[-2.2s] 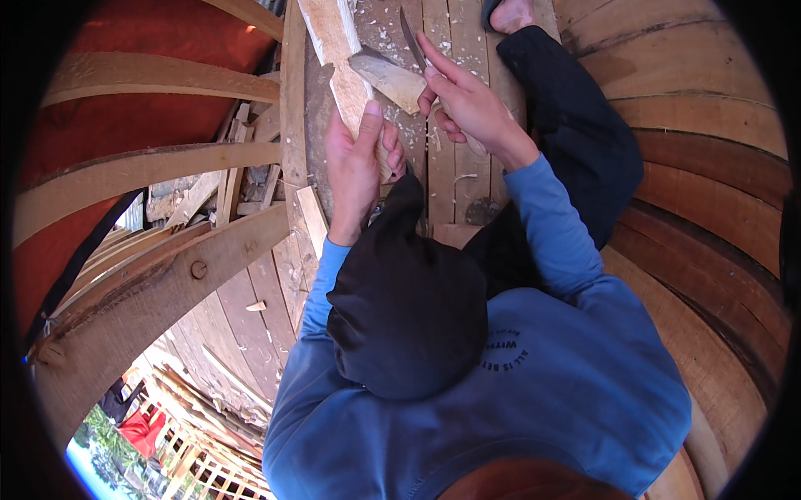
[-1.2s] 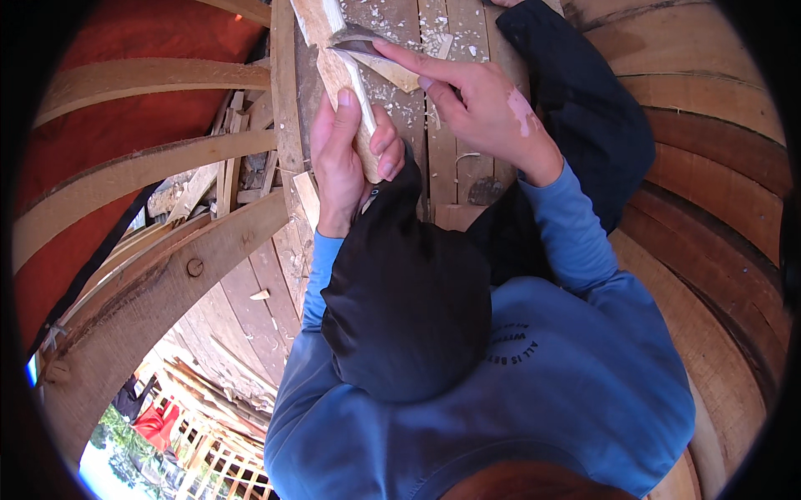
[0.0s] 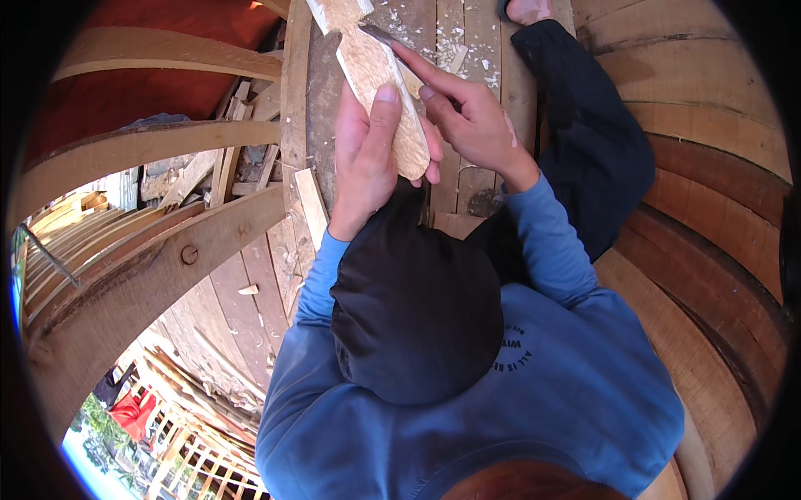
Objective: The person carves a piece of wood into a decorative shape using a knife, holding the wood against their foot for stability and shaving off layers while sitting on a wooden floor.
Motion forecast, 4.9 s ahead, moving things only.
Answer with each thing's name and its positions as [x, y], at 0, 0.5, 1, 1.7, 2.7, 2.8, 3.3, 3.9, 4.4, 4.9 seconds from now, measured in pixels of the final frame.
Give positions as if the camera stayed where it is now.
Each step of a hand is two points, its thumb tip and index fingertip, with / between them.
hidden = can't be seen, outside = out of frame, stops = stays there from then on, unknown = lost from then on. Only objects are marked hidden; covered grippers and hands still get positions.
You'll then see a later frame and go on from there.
notched pale wooden piece: [354, 40] [363, 35] [370, 33] [358, 43] [402, 74] [407, 81] [395, 92] [400, 96] [418, 104] [415, 106]
curved carving knife with wooden handle: [403, 52] [384, 31] [349, 38] hidden [480, 101] [476, 113] [472, 107] [468, 106] [471, 111] [451, 104]
left hand: [383, 82]/[398, 66] [396, 80]/[409, 65] [408, 79]/[430, 105] [420, 82]/[441, 112] [375, 116]/[401, 145] [381, 119]/[400, 148] [372, 128]/[392, 153] [378, 132]/[403, 147] [398, 127]/[409, 143] [399, 123]/[404, 143]
right hand: [423, 90]/[398, 47] [418, 98]/[405, 43] [393, 116]/[401, 47] [398, 131]/[399, 106] [487, 107]/[465, 78] [484, 117]/[464, 98] [481, 111]/[481, 104] [482, 110]/[482, 102] [486, 110]/[482, 102] [460, 104]/[469, 103]

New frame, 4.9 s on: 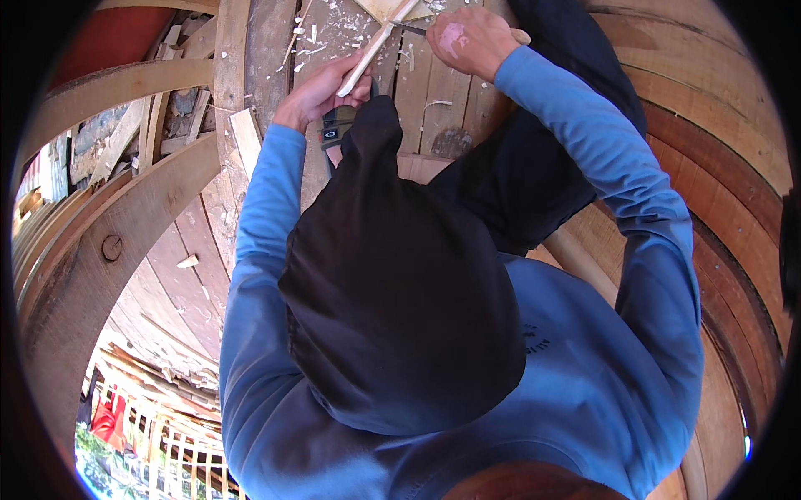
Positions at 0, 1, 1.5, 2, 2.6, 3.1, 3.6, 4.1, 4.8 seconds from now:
notched pale wooden piece: [384, 32] [394, 31] [394, 29] [392, 30] [394, 35] [391, 38] [379, 27] outside outside
curved carving knife with wooden handle: [428, 34] [429, 29] [440, 33] [425, 28] [428, 31] [439, 37] [459, 30] [417, 28] hidden
left hand: [362, 51]/[366, 74] [392, 52]/[374, 64] [383, 56]/[371, 66] [387, 56]/[374, 65] [386, 53]/[371, 65] [384, 59]/[367, 69] [378, 51]/[359, 69] [358, 27]/[334, 40] [408, 31]/[370, 18]
right hand: [439, 34]/[449, 34] [442, 46]/[448, 47] [453, 41]/[462, 38] [442, 45]/[446, 41] [439, 40]/[452, 43] [453, 46]/[462, 43] [453, 34]/[465, 40] [421, 34]/[430, 21] outside

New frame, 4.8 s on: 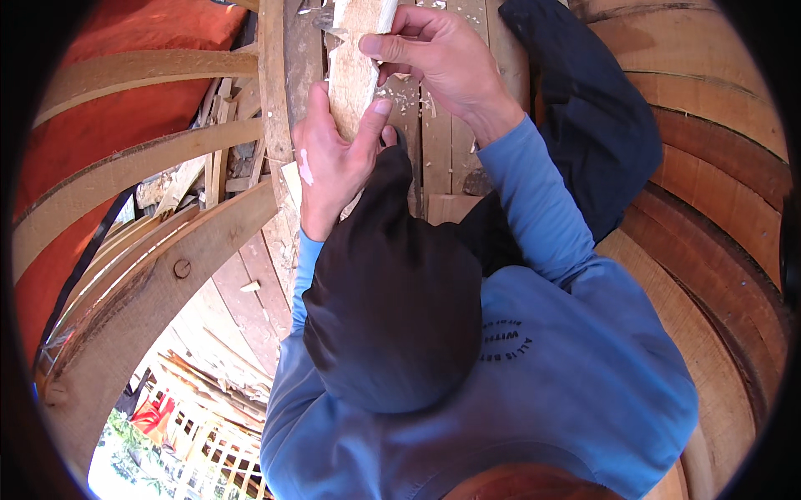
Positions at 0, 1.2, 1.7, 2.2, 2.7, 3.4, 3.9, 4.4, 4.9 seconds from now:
notched pale wooden piece: [358, 37] [342, 28] [343, 27] [330, 29] [326, 34] [352, 47] [360, 37] [414, 41] [426, 48]
left hand: [387, 100]/[357, 94] [391, 99]/[354, 65] [375, 91]/[356, 76] [374, 95]/[358, 66] [373, 110]/[366, 81] [380, 157]/[379, 124] [345, 161]/[382, 135] [343, 157]/[374, 155] [353, 162]/[382, 158]
right hand: [364, 41]/[362, 47] [361, 52]/[365, 32] [375, 55]/[368, 50] [392, 66]/[376, 44] [379, 84]/[351, 43] [408, 92]/[350, 68] [397, 67]/[384, 39] [408, 87]/[397, 55] [435, 100]/[419, 72]

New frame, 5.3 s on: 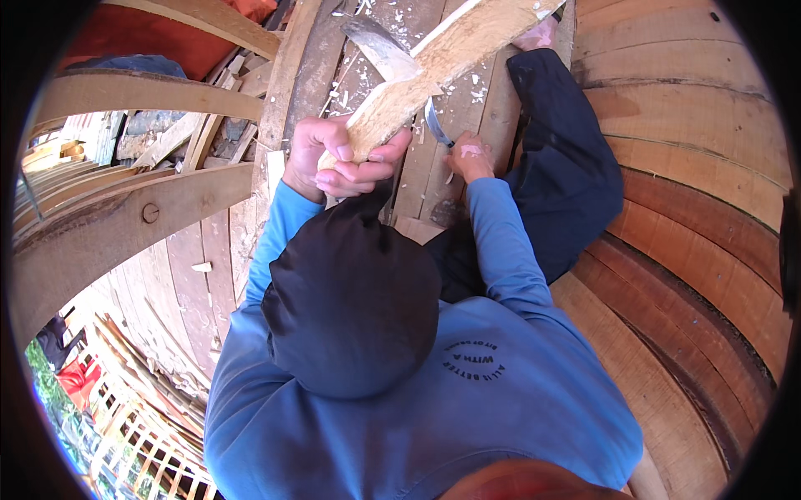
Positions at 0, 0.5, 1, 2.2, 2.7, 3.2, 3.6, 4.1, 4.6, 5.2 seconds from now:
notched pale wooden piece: [434, 62] [414, 56] [376, 35] [401, 99] [412, 115] stops
curved carving knife with wooden handle: [449, 144] [460, 135] [483, 118] [426, 124] [429, 135] stops
left hand: [338, 151]/[367, 153] [362, 87]/[372, 131] [377, 87]/[383, 76] [410, 145]/[402, 145] [423, 152]/[419, 168] [424, 151]/[417, 167] [422, 149]/[414, 165] [419, 152]/[412, 161] [417, 153]/[413, 161] [405, 151]/[397, 158]
right hand: [451, 153]/[468, 141] [454, 149]/[454, 138] [481, 129]/[480, 86] [449, 146]/[420, 117] [453, 153]/[428, 133] [455, 157]/[430, 135] [454, 155]/[427, 131] [440, 158]/[432, 140] [436, 156]/[430, 131] [432, 154]/[429, 138]

